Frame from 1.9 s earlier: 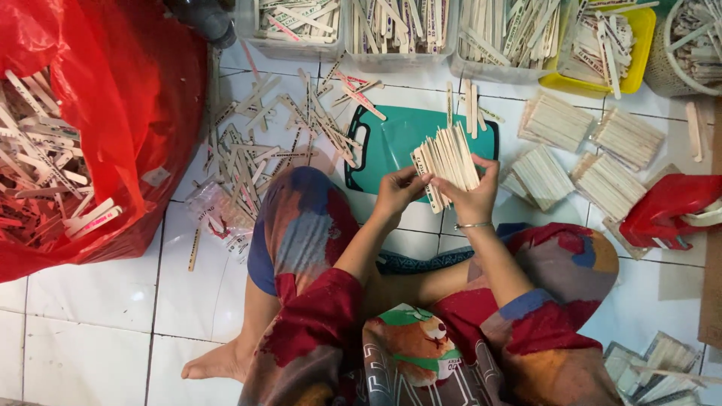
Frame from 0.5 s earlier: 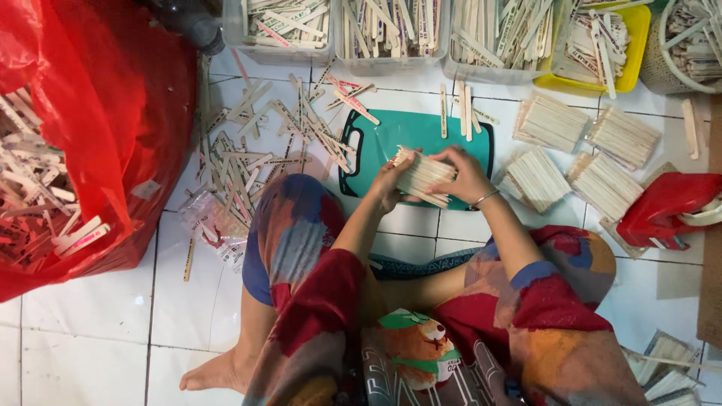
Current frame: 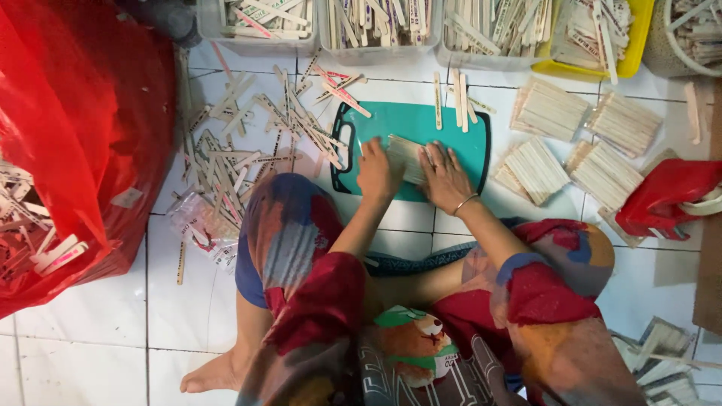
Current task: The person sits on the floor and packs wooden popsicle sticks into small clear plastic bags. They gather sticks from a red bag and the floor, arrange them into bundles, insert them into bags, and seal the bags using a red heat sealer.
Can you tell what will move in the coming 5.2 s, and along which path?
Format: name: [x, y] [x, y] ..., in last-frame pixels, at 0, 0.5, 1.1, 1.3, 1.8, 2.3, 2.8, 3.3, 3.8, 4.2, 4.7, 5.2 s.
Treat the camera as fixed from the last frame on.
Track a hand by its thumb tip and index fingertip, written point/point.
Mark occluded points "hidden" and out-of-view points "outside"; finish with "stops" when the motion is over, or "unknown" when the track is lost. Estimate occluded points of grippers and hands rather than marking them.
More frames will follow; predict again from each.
bundle of wooden popsicle sticks: [413, 160] [426, 158] [433, 164] [434, 163] [433, 162] [422, 187] [422, 169] [406, 161] [394, 160] [387, 155] stops
small clear plastic bag: [378, 138] [378, 152] [384, 161] [384, 160] [383, 154] [391, 157] [393, 155] [392, 160] [386, 160] [384, 155] stops
left hand: [403, 170]/[382, 140] [371, 168]/[377, 171] [384, 170]/[381, 173] [386, 165]/[384, 165] [382, 166]/[384, 164] [394, 175]/[394, 174] [391, 177]/[399, 167] [406, 187]/[417, 168] [405, 178]/[408, 152] [410, 175]/[402, 138] [395, 156]/[398, 130] [400, 160]/[399, 132]
right hand: [422, 185]/[419, 150] [428, 183]/[436, 145] [435, 190]/[449, 150] [435, 191]/[446, 151] [435, 190]/[444, 151] [428, 216]/[431, 175] [424, 195]/[435, 156] [428, 187]/[415, 146] [413, 168]/[423, 147] [415, 153]/[414, 152] [428, 139]/[431, 129] [421, 133]/[422, 120]

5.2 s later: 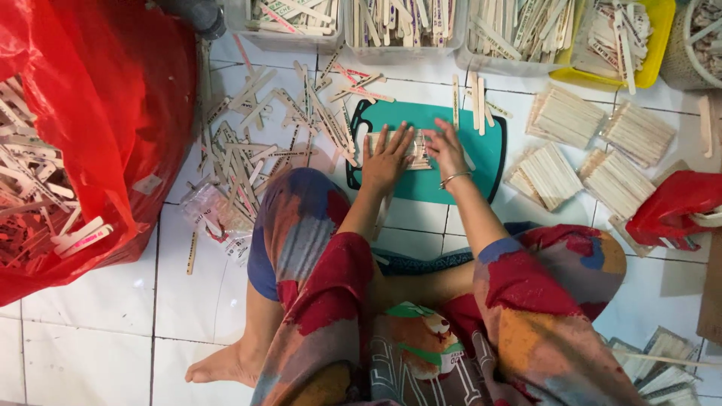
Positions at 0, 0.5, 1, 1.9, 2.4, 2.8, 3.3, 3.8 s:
plain wooden popsicle stick: [458, 143] [458, 143] [458, 143] [458, 143] [458, 143] [453, 145] [439, 171] [417, 170]
left hand: [412, 158]/[413, 130] [412, 156]/[412, 129] [419, 176]/[405, 128] [411, 159]/[410, 133] [413, 160]/[414, 135] [415, 175]/[418, 140] stops
right hand: [434, 133]/[436, 119] [432, 142]/[435, 135] [428, 140]/[431, 134] [437, 146]/[437, 137] [434, 153]/[434, 142] [457, 156]/[462, 144] [462, 170]/[457, 166] [429, 172]/[434, 157]

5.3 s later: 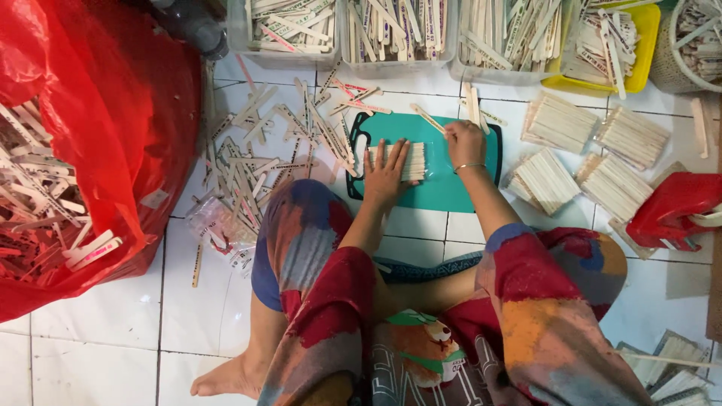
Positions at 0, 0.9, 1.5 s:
printed wooden popsicle stick: [431, 121] [422, 182] hidden
right hand: [447, 134]/[446, 127] [440, 179]/[433, 176] [470, 129]/[471, 121]

